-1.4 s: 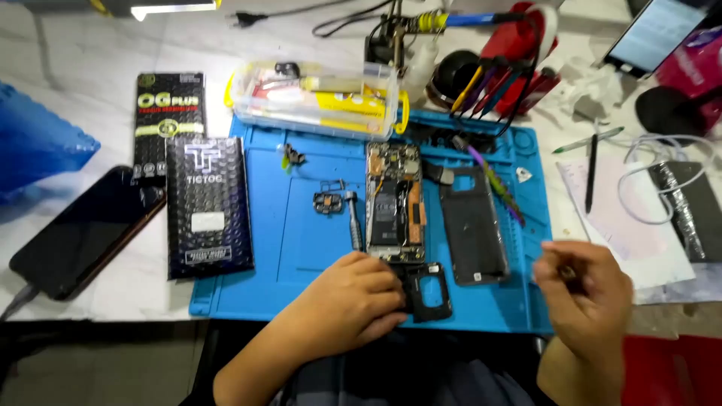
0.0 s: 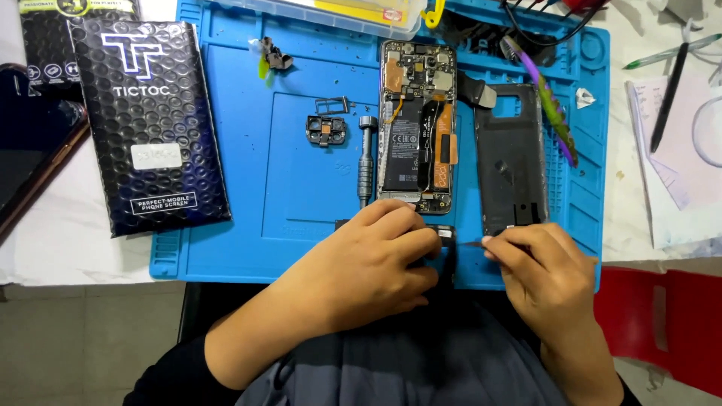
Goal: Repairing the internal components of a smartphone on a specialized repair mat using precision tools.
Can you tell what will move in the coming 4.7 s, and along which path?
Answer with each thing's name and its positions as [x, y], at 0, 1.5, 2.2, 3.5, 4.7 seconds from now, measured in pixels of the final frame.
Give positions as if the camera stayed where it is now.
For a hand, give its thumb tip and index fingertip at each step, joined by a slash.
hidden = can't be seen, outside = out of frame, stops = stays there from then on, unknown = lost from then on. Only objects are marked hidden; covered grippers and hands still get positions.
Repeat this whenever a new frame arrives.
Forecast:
gold-handled precision knife: [530, 250] [527, 262] [540, 250] [561, 241] [519, 280]
black plastic motherboard cover: [429, 254] [436, 245] [439, 242] [427, 242] [430, 241]
left hand: [421, 300]/[414, 282] [435, 279]/[417, 266] [434, 279]/[417, 267] [426, 274]/[407, 270] [437, 272]/[415, 259]
right hand: [493, 237]/[489, 242] [468, 255]/[469, 268] [477, 245]/[484, 260] [493, 244]/[488, 258] [488, 268]/[478, 260]

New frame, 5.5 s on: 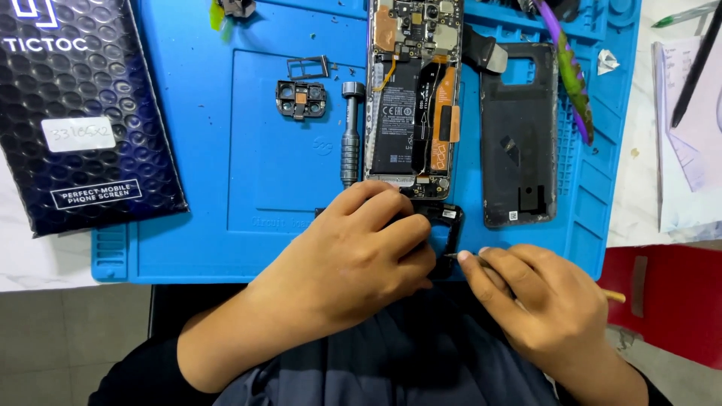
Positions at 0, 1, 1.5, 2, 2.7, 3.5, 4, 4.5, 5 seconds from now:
gold-handled precision knife: [532, 276] [531, 282] [534, 278] [533, 278] [534, 272] [533, 269] [534, 262] [534, 260] [540, 263]
left hand: [437, 270]/[411, 260] [433, 257]/[409, 268] [432, 255]/[412, 266] [429, 250]/[405, 267] [429, 252]/[405, 268] [428, 251]/[407, 266] stops
right hand: [478, 259]/[463, 255] [474, 255]/[462, 256] [478, 254]/[464, 255] [479, 253]/[465, 252] [477, 237]/[466, 241] [475, 233]/[463, 239] [472, 233]/[464, 235] [480, 225]/[465, 230] [477, 231]/[468, 235]

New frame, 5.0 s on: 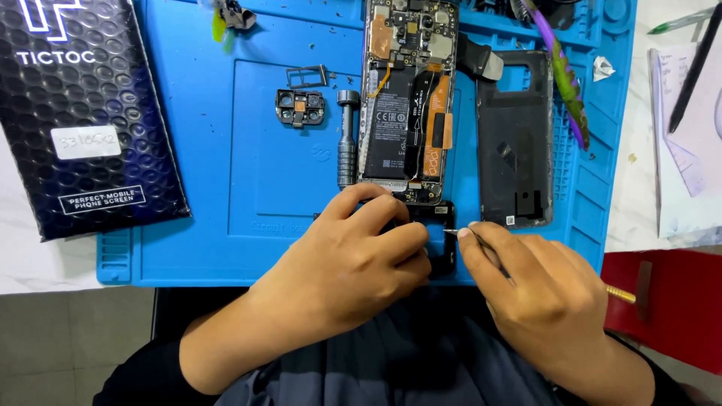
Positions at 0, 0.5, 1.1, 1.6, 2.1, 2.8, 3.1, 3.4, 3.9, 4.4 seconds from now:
gold-handled precision knife: [539, 264] [536, 259] [535, 260] [525, 246] [535, 253] [527, 225] [521, 228] stops
black plastic motherboard cover: [424, 233] [424, 234] [426, 233] [438, 235] [439, 240] [439, 241] [439, 242] stops
left hand: [426, 248]/[405, 266] [417, 242]/[405, 269] [430, 252]/[410, 266] [438, 275]/[429, 261] [443, 287]/[441, 258] [444, 288]/[437, 260] [443, 290]/[438, 259] [442, 287]/[437, 258] [439, 288]/[441, 259] [437, 291]/[441, 259]
right hand: [477, 232]/[468, 237] [473, 233]/[463, 235] [484, 237]/[465, 237] [494, 235]/[483, 227] [502, 240]/[504, 234] [510, 221]/[503, 215] [508, 219]/[508, 217] [518, 220]/[513, 213] [518, 213]/[512, 209] [664, 304]/[658, 299]

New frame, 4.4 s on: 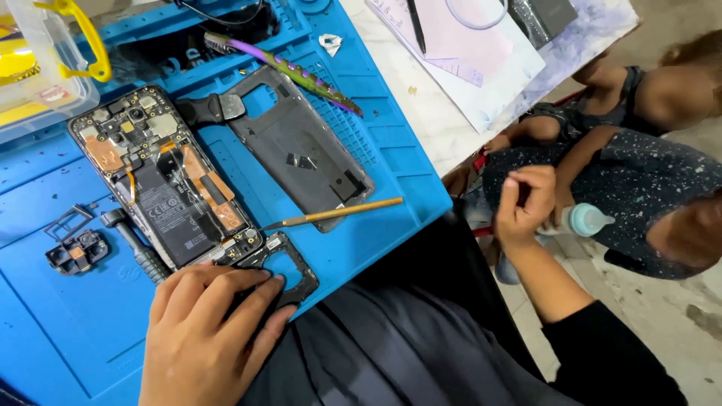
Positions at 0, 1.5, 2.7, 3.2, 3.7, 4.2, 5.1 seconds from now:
gold-handled precision knife: [334, 213] [334, 213] [334, 213] [334, 213] [331, 213] [327, 210] [358, 201]
black plastic motherboard cover: [271, 274] [268, 277] [270, 272] [270, 272] [269, 274] [260, 277] [253, 279]
baby bottle with blue cap: [575, 220] [588, 126] [617, 120] [514, 197] stops
left hand: [294, 310]/[280, 282] [285, 315]/[277, 286] [285, 312]/[280, 279] [289, 310]/[278, 281] [291, 311]/[280, 285] [280, 309]/[266, 296] [275, 299]/[259, 308]
right hand: [515, 179]/[513, 176] [566, 131]/[560, 137] [600, 132]/[585, 136] [611, 87]/[610, 78] [389, 213]/[383, 200] [320, 231]/[313, 212] [324, 220]/[308, 233]

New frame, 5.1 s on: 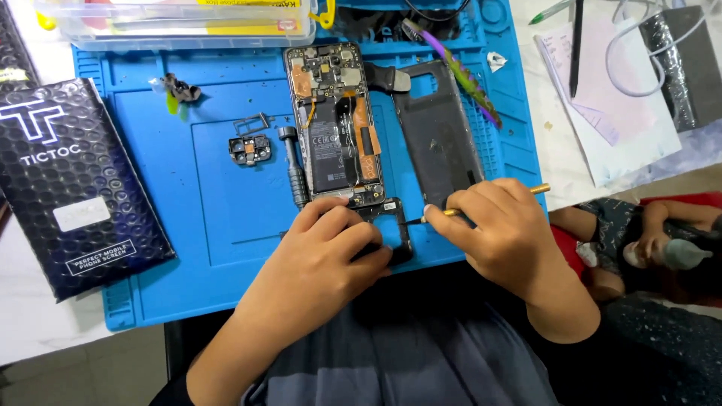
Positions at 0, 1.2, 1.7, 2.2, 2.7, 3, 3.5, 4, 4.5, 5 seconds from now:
gold-handled precision knife: [476, 205] [476, 213] [480, 217] [484, 219] [485, 201] [483, 198] [474, 196] [481, 196] [481, 201] [475, 202]
black plastic motherboard cover: [378, 232] [372, 233] [373, 233] [369, 235] [367, 234] [362, 235] [361, 235] [364, 233] [367, 232] [378, 233]
left hand: [388, 257]/[376, 258] [378, 252]/[365, 263] [382, 250]/[364, 264] [379, 253]/[362, 265] [375, 250]/[362, 264] [370, 253]/[361, 264] [364, 247]/[356, 264] [367, 248]/[360, 261] [383, 259]/[364, 265] [396, 222]/[390, 240]
right hand: [450, 208]/[430, 213] [409, 237]/[431, 227] [410, 243]/[434, 232] [409, 250]/[434, 236] [400, 231]/[441, 227] [403, 230]/[431, 224] [411, 209]/[432, 225] [401, 231]/[428, 220] [429, 226]/[437, 201] [424, 219]/[436, 210]

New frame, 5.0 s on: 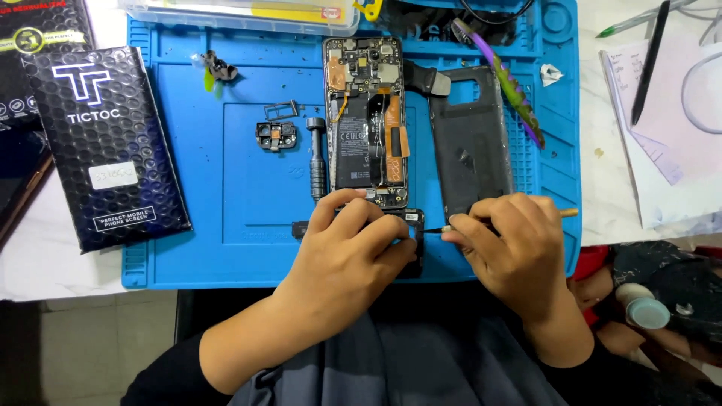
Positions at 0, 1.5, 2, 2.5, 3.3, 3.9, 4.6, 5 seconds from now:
gold-handled precision knife: [501, 222] [499, 220] [498, 222] [497, 227] [480, 269] [474, 274] [472, 280] [467, 280]
left hand: [410, 231]/[401, 248] [380, 287]/[381, 243] [379, 279]/[380, 221] [387, 281]/[388, 226] [383, 259]/[369, 271] [383, 262]/[365, 272] stops
right hand: [441, 232]/[456, 225] [450, 223]/[453, 216] [446, 230]/[453, 223] [447, 233]/[453, 225] [471, 250]/[444, 253] [464, 263]/[438, 252] [462, 263]/[436, 254] [458, 264]/[432, 256]

